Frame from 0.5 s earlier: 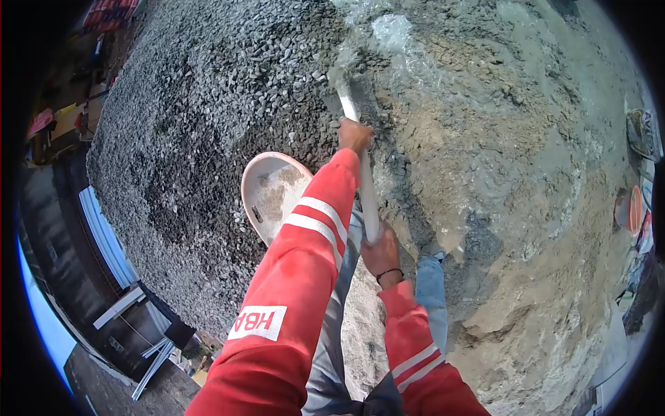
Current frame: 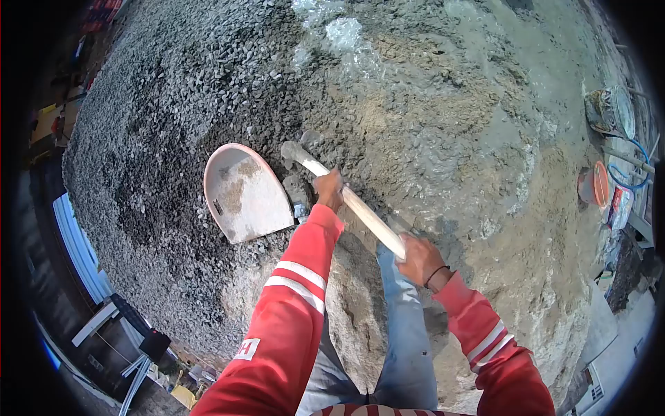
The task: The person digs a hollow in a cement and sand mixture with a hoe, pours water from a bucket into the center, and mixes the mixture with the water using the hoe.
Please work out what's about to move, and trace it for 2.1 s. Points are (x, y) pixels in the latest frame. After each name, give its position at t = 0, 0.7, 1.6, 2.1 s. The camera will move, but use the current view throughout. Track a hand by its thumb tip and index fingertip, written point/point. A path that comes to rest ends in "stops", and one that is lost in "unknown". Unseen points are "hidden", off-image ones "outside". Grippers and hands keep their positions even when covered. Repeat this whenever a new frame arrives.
hoe with pale wooden handle: (337, 187) (286, 147) (377, 247) (387, 198)
left hand: (335, 167)/(337, 170) (293, 144)/(280, 140) (381, 223)/(381, 227) (396, 186)/(393, 194)
right hand: (400, 256)/(404, 239) (328, 261)/(335, 244) (423, 328)/(425, 316) (446, 307)/(450, 301)

